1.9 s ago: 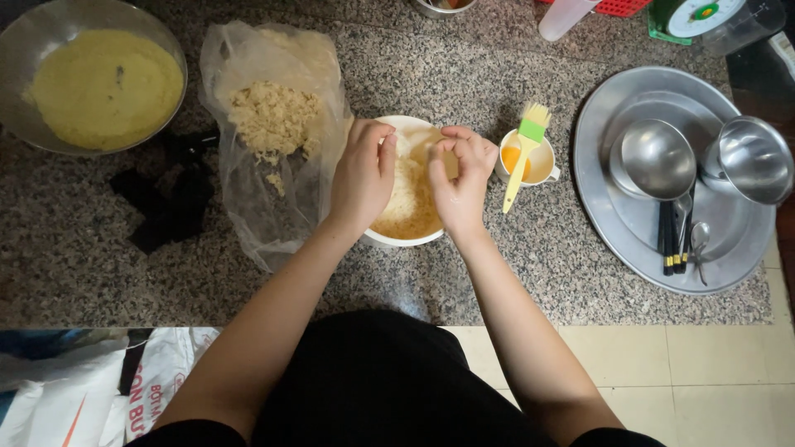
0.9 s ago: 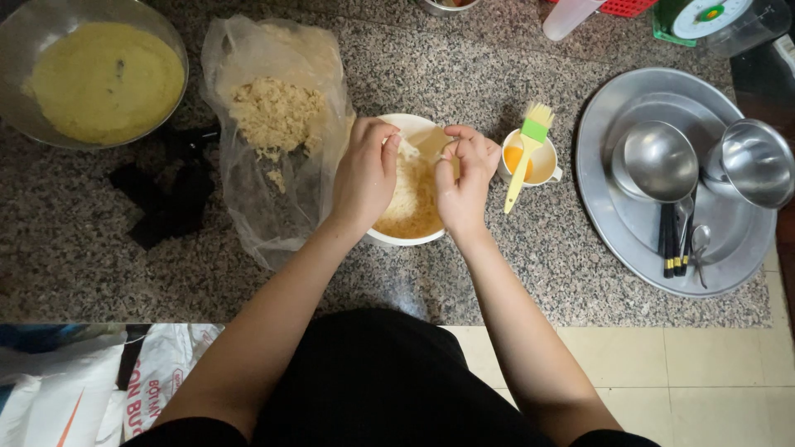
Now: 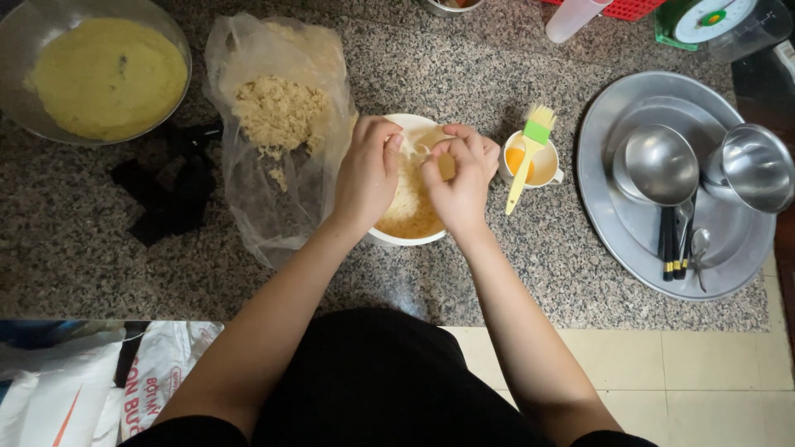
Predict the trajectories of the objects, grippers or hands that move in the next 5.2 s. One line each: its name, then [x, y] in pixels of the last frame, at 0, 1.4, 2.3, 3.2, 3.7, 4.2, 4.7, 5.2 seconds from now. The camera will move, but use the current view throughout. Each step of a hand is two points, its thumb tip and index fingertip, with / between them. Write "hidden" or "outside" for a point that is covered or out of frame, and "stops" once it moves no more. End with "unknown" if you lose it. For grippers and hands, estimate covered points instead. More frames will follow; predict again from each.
clump of pale shredded food: [409, 145] [403, 145] [398, 149] stops
left hand: [397, 135]/[396, 134] [395, 136]/[393, 136] [386, 135]/[385, 134] [394, 144]/[391, 145] [389, 142]/[385, 145] [395, 147]/[386, 150] [396, 149]/[389, 155] [393, 160]/[390, 155]
right hand: [426, 161]/[432, 160] [422, 169]/[432, 169] [410, 169]/[419, 166] [405, 166]/[410, 160] [389, 182]/[407, 167] [405, 160]/[408, 156] stops

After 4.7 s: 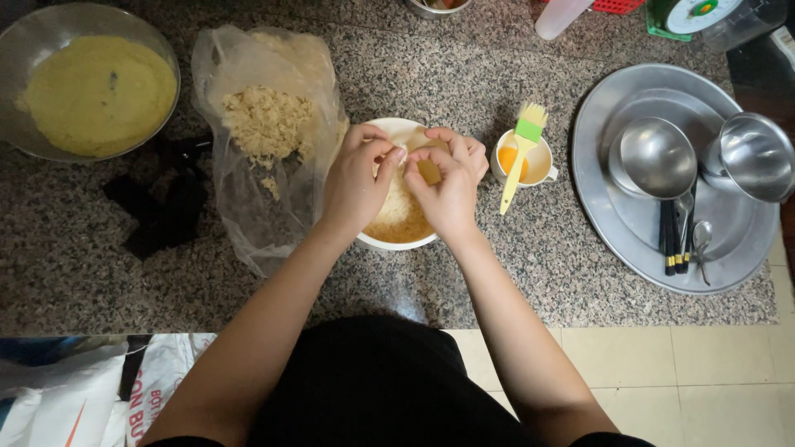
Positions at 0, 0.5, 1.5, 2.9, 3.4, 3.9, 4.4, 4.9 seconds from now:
right hand: [406, 165]/[411, 163] [404, 166]/[410, 166] [408, 167]/[414, 165] [424, 164]/[427, 163] [412, 171]/[419, 169] [415, 171]/[420, 170] stops

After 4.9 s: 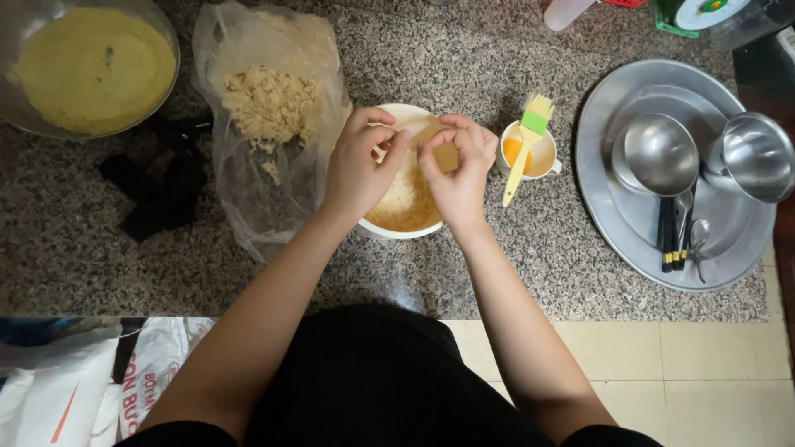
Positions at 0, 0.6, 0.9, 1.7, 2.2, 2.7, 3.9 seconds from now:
clump of pale shredded food: [270, 170] [270, 170] [270, 170] [271, 174] [273, 152] [404, 159] [397, 169]
left hand: [407, 140]/[399, 145] [366, 126]/[364, 119] [263, 139]/[265, 141] [285, 185]/[272, 181] [294, 152]/[292, 149] [403, 155]/[401, 146] [401, 167]/[399, 159]
right hand: [420, 146]/[429, 147] [433, 153]/[428, 151] [434, 171]/[430, 166] [438, 168]/[433, 161] [430, 167]/[428, 158] [414, 156]/[417, 142] [409, 167]/[409, 159]

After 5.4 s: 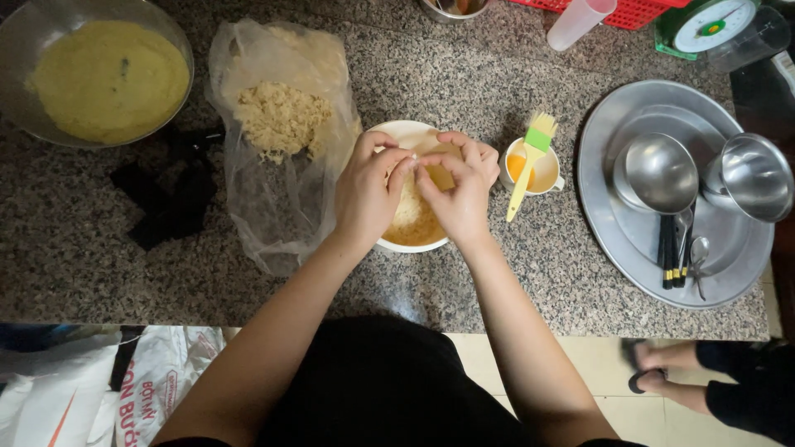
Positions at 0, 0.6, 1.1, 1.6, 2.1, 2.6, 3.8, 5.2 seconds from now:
left hand: [415, 163]/[408, 159] [414, 163]/[405, 164] [406, 162]/[400, 163] [410, 165]/[403, 166] [409, 164]/[402, 169] [407, 165]/[400, 169] [314, 142]/[304, 133] [288, 122]/[280, 121]
right hand: [418, 171]/[421, 165] [417, 172]/[420, 166] [440, 164]/[442, 163] [422, 172]/[425, 168] [426, 169]/[435, 165] [428, 170]/[434, 169] [426, 173]/[427, 158] [442, 167]/[443, 162]

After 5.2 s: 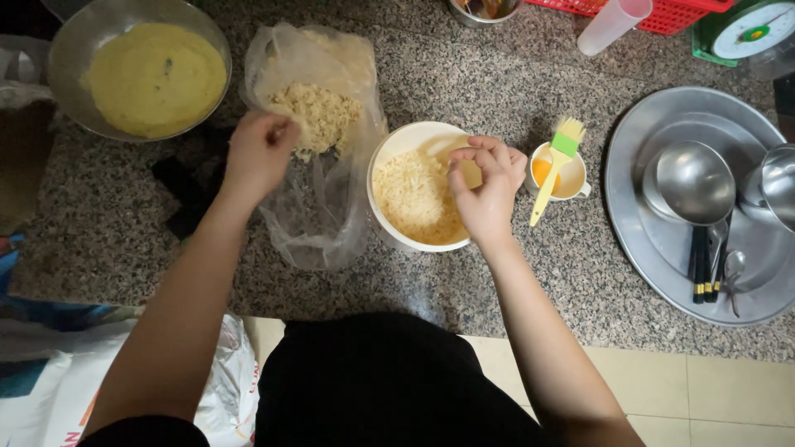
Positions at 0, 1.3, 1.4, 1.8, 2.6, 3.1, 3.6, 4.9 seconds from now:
clump of pale shredded food: [293, 124] [433, 158] [432, 158] [426, 151] [429, 145] [427, 145] [428, 142] [433, 154]
left hand: [299, 130]/[293, 129] [425, 161]/[420, 156] [425, 162]/[418, 157] [418, 156]/[413, 151] [423, 151]/[416, 148] [424, 154]/[418, 151] [423, 154]/[415, 152] [428, 162]/[419, 159]
right hand: [452, 166]/[453, 161] [444, 167]/[448, 156] [441, 169]/[444, 162] [457, 161]/[460, 154] [444, 156]/[450, 153] [433, 158]/[437, 150] [439, 164]/[444, 144] [440, 160]/[442, 160]

